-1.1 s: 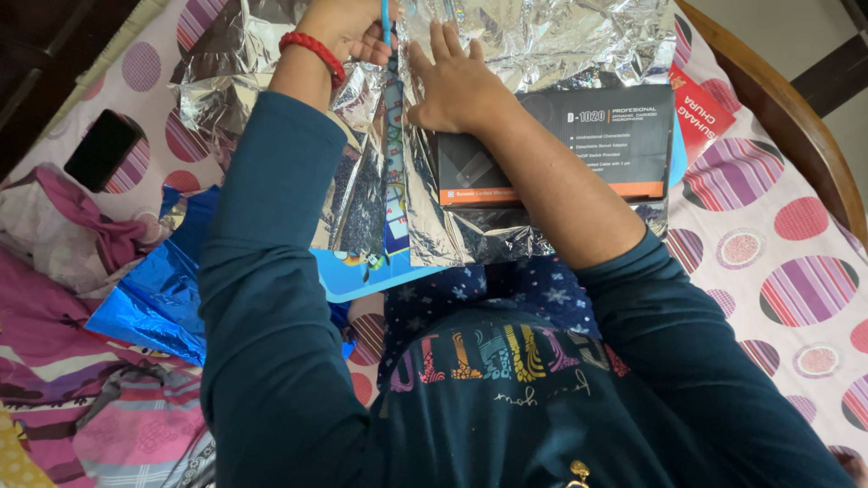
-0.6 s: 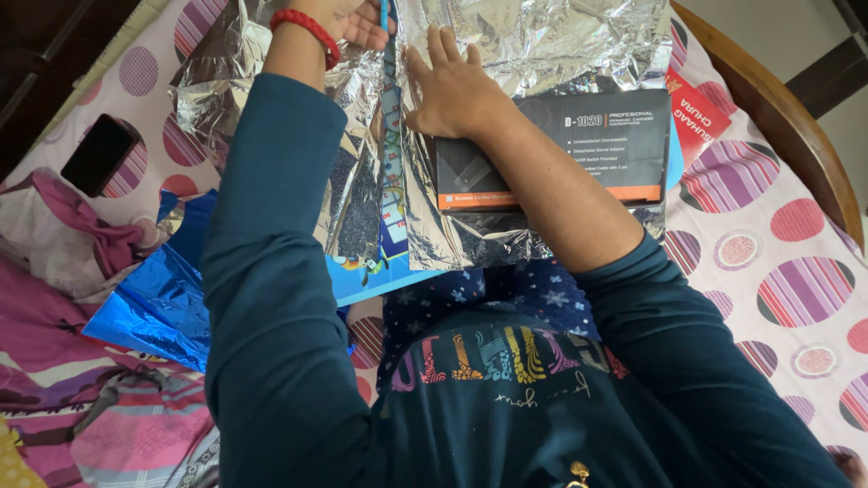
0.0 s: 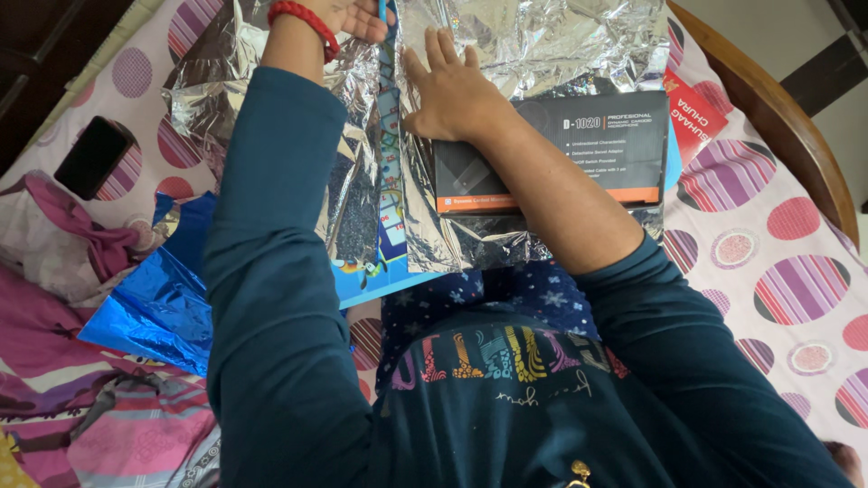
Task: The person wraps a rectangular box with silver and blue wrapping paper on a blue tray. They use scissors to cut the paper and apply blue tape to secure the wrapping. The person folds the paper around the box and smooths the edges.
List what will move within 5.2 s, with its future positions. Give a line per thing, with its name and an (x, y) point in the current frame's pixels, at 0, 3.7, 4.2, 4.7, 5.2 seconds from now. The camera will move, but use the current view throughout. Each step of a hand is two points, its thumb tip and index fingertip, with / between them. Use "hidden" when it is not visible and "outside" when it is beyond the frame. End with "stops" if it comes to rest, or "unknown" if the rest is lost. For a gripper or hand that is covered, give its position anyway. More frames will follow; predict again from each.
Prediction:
blue-handled scissors: (382, 9) (423, 280) stops
large silver and blue wrapping sheet: (542, 60) (619, 136) (604, 163) (590, 189) (577, 212)
narrow silver and blue wrapping paper piece: (224, 92) (407, 181) (225, 98) (135, 249) (355, 316)
left hand: outside/(384, 1) (363, 21)/(360, 8) (170, 114)/(145, 103) (153, 260)/(120, 260) (499, 224)/(485, 192)
right hand: (407, 125)/(410, 48) (457, 28)/(467, 27) unknown

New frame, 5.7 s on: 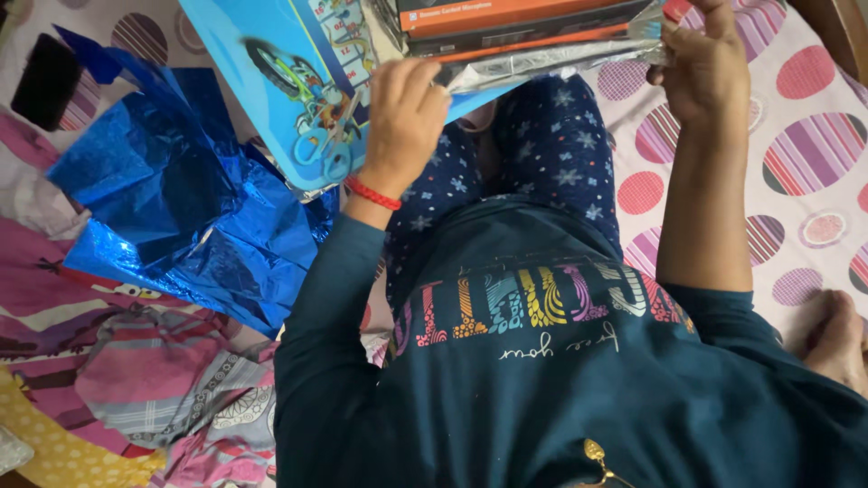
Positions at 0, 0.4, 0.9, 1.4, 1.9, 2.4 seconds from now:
large silver and blue wrapping sheet: (542, 61) (519, 50) (531, 51) (545, 49) (519, 48) (523, 31)
left hand: (447, 104)/(442, 91) (385, 44)/(381, 42) (420, 45)/(398, 24) (469, 88)/(458, 64) (429, 41)/(425, 35) (428, 25)/(410, 29)
right hand: (670, 27)/outside (668, 19)/outside outside outside (555, 106)/(590, 5) (623, 2)/outside

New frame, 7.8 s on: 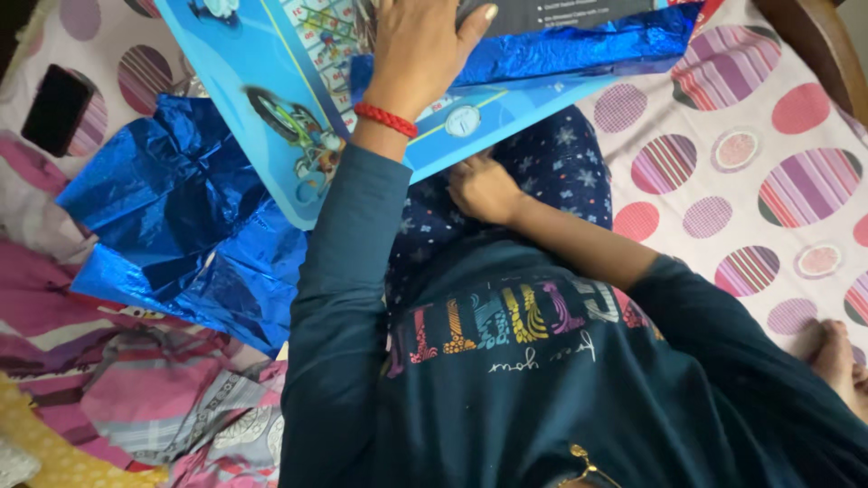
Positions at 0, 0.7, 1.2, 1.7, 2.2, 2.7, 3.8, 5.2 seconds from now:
large silver and blue wrapping sheet: hidden (553, 68) (585, 273) stops
roll of blue tape: hidden (520, 204) (520, 36) (545, 59) (525, 62) (549, 38) (603, 70) (594, 67)
right hand: (459, 185)/(460, 175) (560, 194)/(539, 176) (560, 85)/(555, 35) (601, 114)/(582, 41) (580, 114)/(565, 59) outside (623, 106)/(589, 27) outside

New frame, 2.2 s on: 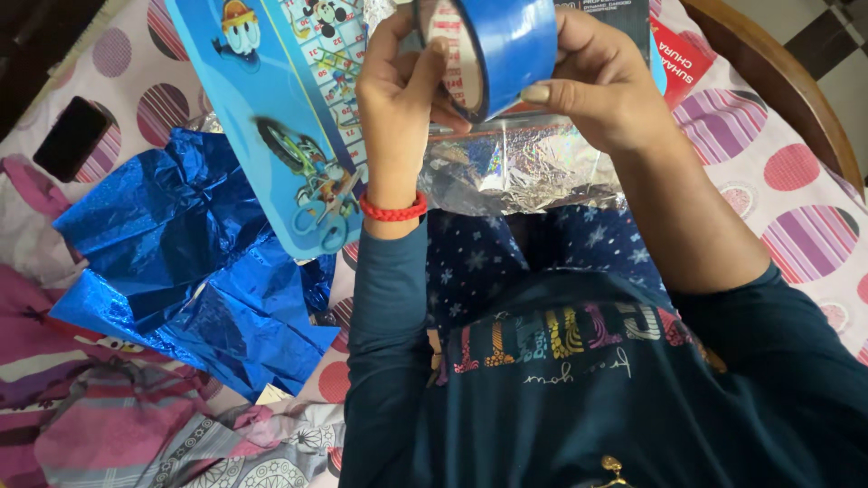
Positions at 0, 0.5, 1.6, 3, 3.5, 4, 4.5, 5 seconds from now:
roll of blue tape: (488, 52) (509, 34) (551, 48) (547, 54) (536, 44) stops
left hand: (437, 47)/(426, 5) (489, 79)/(450, 28) (554, 102)/(532, 33) (538, 115)/(502, 70) (510, 95)/(491, 51) (528, 82)/(498, 53) (533, 97)/(511, 58) (532, 89)/(503, 42)
right hand: (536, 90)/(520, 43) outside (572, 86)/(539, 19) outside (576, 46)/(582, 31) (559, 47)/(543, 23) (584, 33)/(555, 29) (564, 62)/(549, 20)

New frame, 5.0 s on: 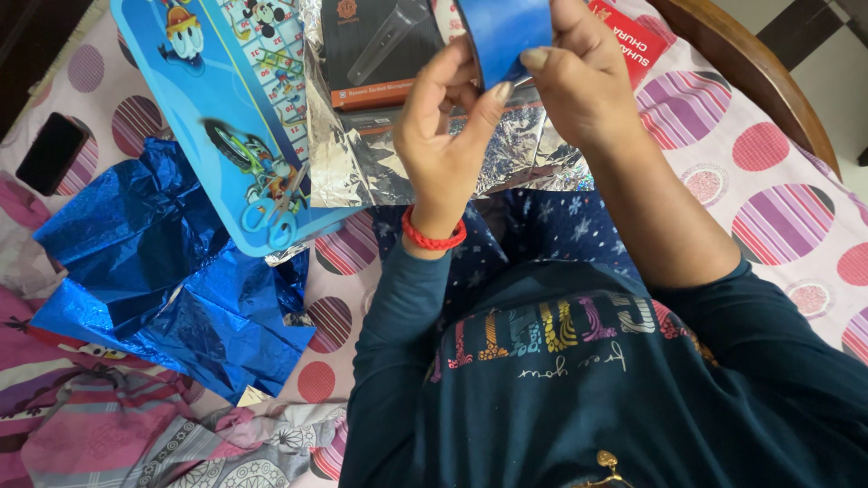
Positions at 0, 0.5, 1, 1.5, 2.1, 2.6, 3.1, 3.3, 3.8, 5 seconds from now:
roll of blue tape: (503, 37) (494, 43) (495, 40) (482, 44) (499, 41) (492, 41) (497, 42) (488, 43) (482, 48) (476, 44)
left hand: (503, 86)/(469, 40) (514, 98)/(470, 37) (511, 95)/(487, 73) (520, 89)/(487, 66) (511, 97)/(489, 64) (517, 93)/(490, 53) (511, 102)/(488, 61) (509, 99)/(481, 60) (506, 104)/(467, 40) (503, 98)/(456, 38)
right hand: (534, 56)/(515, 14) (558, 35)/(528, 9) (537, 68)/(517, 23) (535, 65)/(510, 14) (549, 50)/(530, 17) (535, 72)/(514, 17) (548, 55)/(534, 8) (531, 75)/(517, 12) (534, 65)/(515, 19) (515, 63)/(499, 19)

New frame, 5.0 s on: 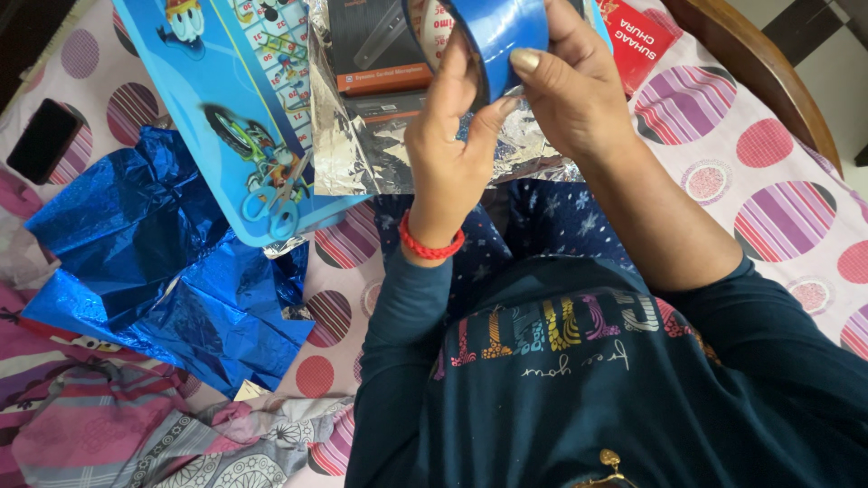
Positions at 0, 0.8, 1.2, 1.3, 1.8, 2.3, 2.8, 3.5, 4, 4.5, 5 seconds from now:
left hand: (507, 96)/(461, 34) (510, 97)/(466, 38) (514, 96)/(473, 34) (512, 95)/(471, 36) (483, 93)/(433, 25) (506, 93)/(443, 28) (506, 95)/(441, 32) (512, 98)/(443, 34) (516, 99)/(447, 36) stops
right hand: (521, 60)/(505, 15) (534, 46)/(510, 4) (542, 28)/outside (542, 34)/outside (519, 72)/(493, 6) (528, 48)/(500, 7) (530, 52)/(500, 7) (531, 50)/(502, 10) (533, 45)/(503, 8) (542, 44)/(506, 0) (549, 50)/(508, 3)

